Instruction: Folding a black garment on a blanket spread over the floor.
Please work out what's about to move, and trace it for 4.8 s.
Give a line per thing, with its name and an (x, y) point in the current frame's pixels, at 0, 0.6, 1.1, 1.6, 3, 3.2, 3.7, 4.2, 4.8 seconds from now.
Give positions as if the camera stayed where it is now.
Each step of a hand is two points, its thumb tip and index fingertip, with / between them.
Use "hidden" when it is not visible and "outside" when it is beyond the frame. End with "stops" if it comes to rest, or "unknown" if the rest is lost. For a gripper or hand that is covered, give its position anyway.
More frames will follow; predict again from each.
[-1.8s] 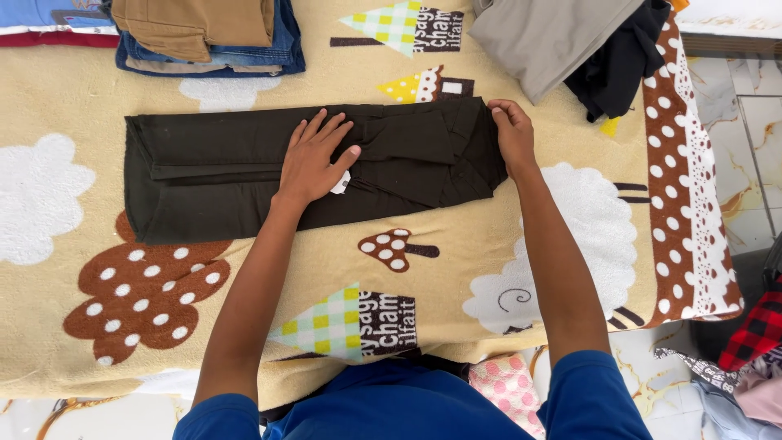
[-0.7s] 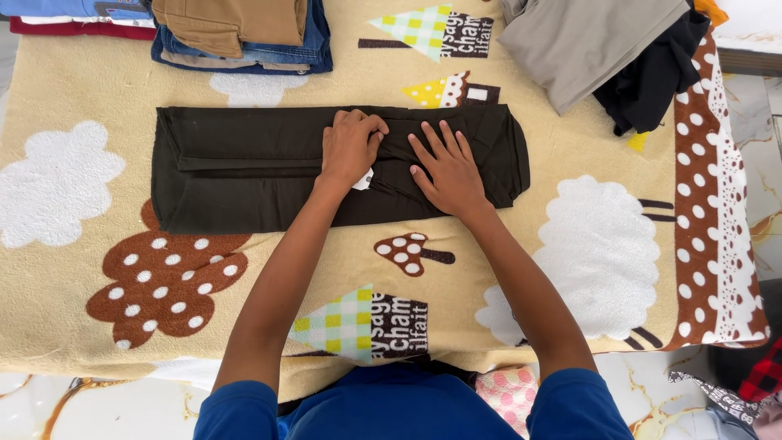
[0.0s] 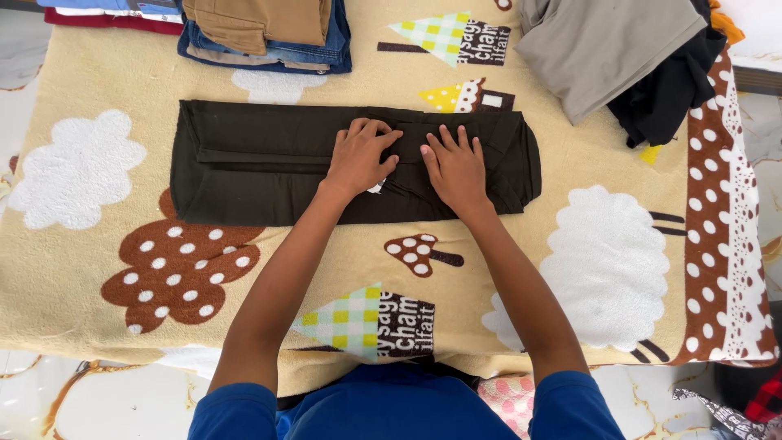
left hand: (393, 161)/(397, 134) (354, 158)/(342, 124) (266, 143)/(239, 108) (190, 132)/(193, 112) (204, 156)/(160, 143) (216, 141)/(164, 112) (202, 116)/(178, 103) (199, 117)/(195, 106) (206, 137)/(188, 108)
right hand: (424, 150)/(429, 132) (418, 156)/(425, 126) (420, 159)/(428, 128) (420, 159)/(428, 130) (225, 198)/(225, 154) stops

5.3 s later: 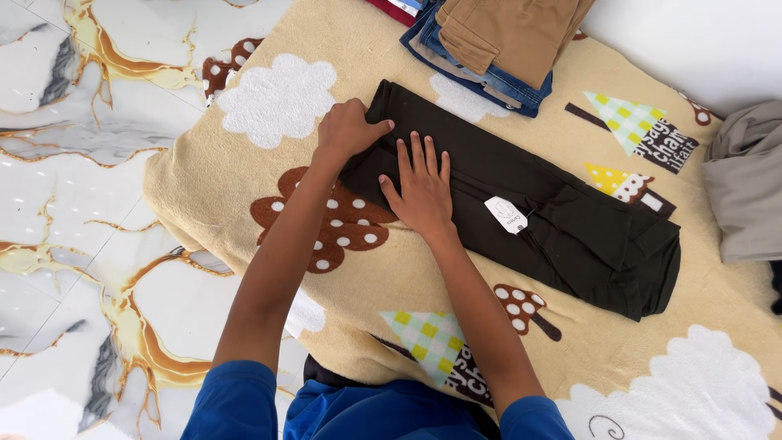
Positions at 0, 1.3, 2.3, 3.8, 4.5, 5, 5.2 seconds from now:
black shirt: (508, 202) (524, 211) (563, 225) (559, 220) (563, 221) (510, 197) (510, 198)
left hand: (391, 130)/(363, 127) (432, 125)/(435, 78) (499, 211)/(512, 178) (491, 126)/(488, 128) (522, 175)/(527, 126) (376, 114)/(377, 92) (366, 111)/(351, 88)
right hand: (384, 177)/(402, 142) (446, 147)/(447, 127) (533, 204)/(557, 174) (539, 164)/(572, 140) (563, 126)/(539, 131) (422, 170)/(417, 152) (387, 186)/(389, 157)

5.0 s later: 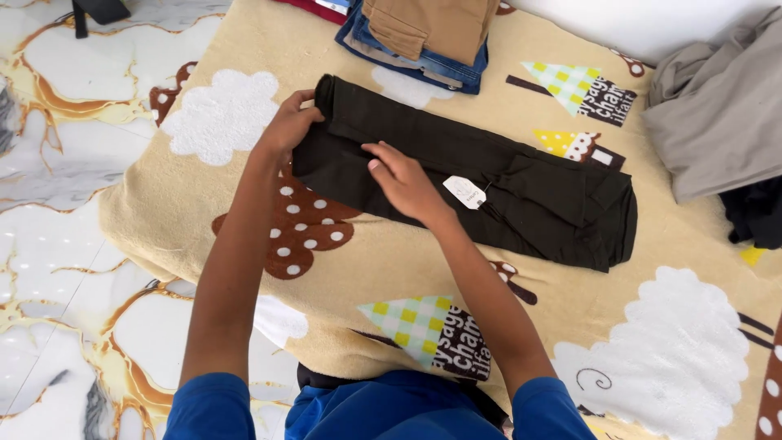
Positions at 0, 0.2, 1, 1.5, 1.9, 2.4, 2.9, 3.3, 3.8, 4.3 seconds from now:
black shirt: (463, 176) (464, 177) (463, 174) (462, 172) (463, 172) (463, 171) (468, 150) (462, 168) (464, 171) (465, 174)
left hand: (321, 116)/(319, 95) (310, 114)/(292, 94) (372, 131)/(373, 128) (367, 132)/(371, 125) (355, 132)/(366, 129) (358, 107)/(362, 101) (365, 46)/(374, 41) (358, 81)/(363, 76) (346, 124)/(350, 111) (348, 105)/(322, 92)
right hand: (372, 164)/(365, 147) (342, 185)/(340, 156) (527, 199)/(531, 167) (537, 185)/(536, 172) (539, 198)/(538, 182) (542, 187)/(542, 158) (577, 117)/(575, 101) (571, 151)/(566, 131) (556, 189)/(552, 161) (528, 198)/(544, 174)

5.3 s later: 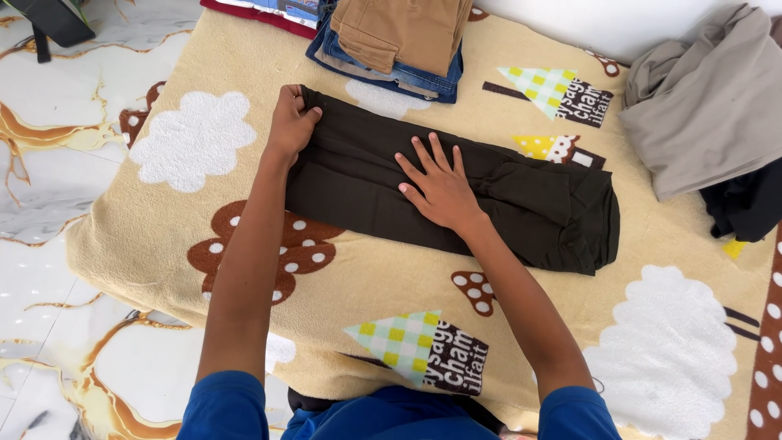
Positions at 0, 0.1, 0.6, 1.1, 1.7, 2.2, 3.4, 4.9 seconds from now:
left hand: (319, 109)/(308, 91) (318, 112)/(309, 91) (326, 137)/(299, 107) (318, 141)/(299, 102) (312, 143)/(306, 100) (363, 153)/(371, 126) (361, 146)/(335, 109) (493, 176)/(495, 174)
right hand: (402, 187)/(399, 157) (404, 186)/(399, 156) (383, 171)/(383, 150) (356, 158)/(355, 140) (356, 158)/(359, 130) (362, 157)/(367, 130) (471, 173)/(492, 145) (531, 195)/(548, 169)

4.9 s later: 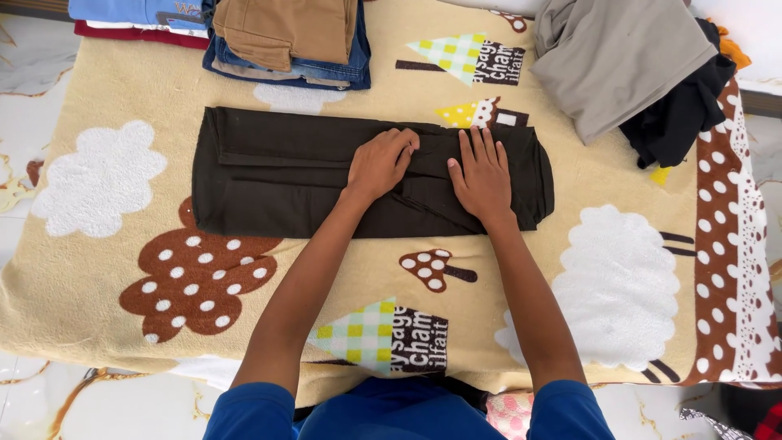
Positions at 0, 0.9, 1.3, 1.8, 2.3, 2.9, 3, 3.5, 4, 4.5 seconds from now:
black shirt: (373, 174) (373, 179) (376, 178) (369, 180) (372, 181) (373, 177) (371, 177) (390, 169) (382, 175) (382, 175)
left hand: (410, 148)/(412, 146) (435, 190)/(429, 155) (433, 204)/(423, 148) (441, 184)/(424, 146) (488, 196)/(492, 157) (488, 194)/(490, 152) (486, 194)/(488, 152) (371, 165)/(356, 126) (244, 168)/(207, 142) (241, 158)/(227, 152)
right hand: (453, 160)/(464, 131) (465, 166)/(461, 148) (507, 182)/(500, 140) (564, 153)/(548, 136) (597, 151)/(578, 142) (572, 150)/(561, 146) (565, 149)/(554, 145) (443, 159)/(451, 133) (264, 201)/(273, 157) (247, 192)/(250, 153)

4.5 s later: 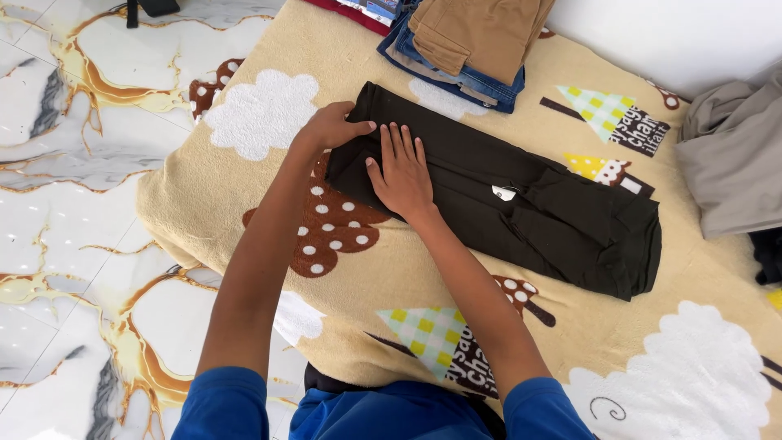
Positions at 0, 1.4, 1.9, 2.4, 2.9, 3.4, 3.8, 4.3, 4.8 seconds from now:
black shirt: (492, 192) (543, 212) stops
left hand: (373, 128)/(358, 118) (484, 193)/(488, 157) (487, 212)/(487, 165) (484, 237)/(478, 187) (464, 152)/(469, 138) (444, 100)/(436, 102) (473, 141)/(470, 135) (449, 89)/(434, 97) (500, 219)/(490, 158)
right hand: (371, 160)/(386, 127) (508, 181)/(511, 161) (498, 172)/(515, 148) (481, 174)/(503, 152) (490, 154)/(506, 128) (491, 153)/(507, 127) (492, 154)/(508, 128) (492, 154)/(508, 128) (511, 155)/(519, 129)

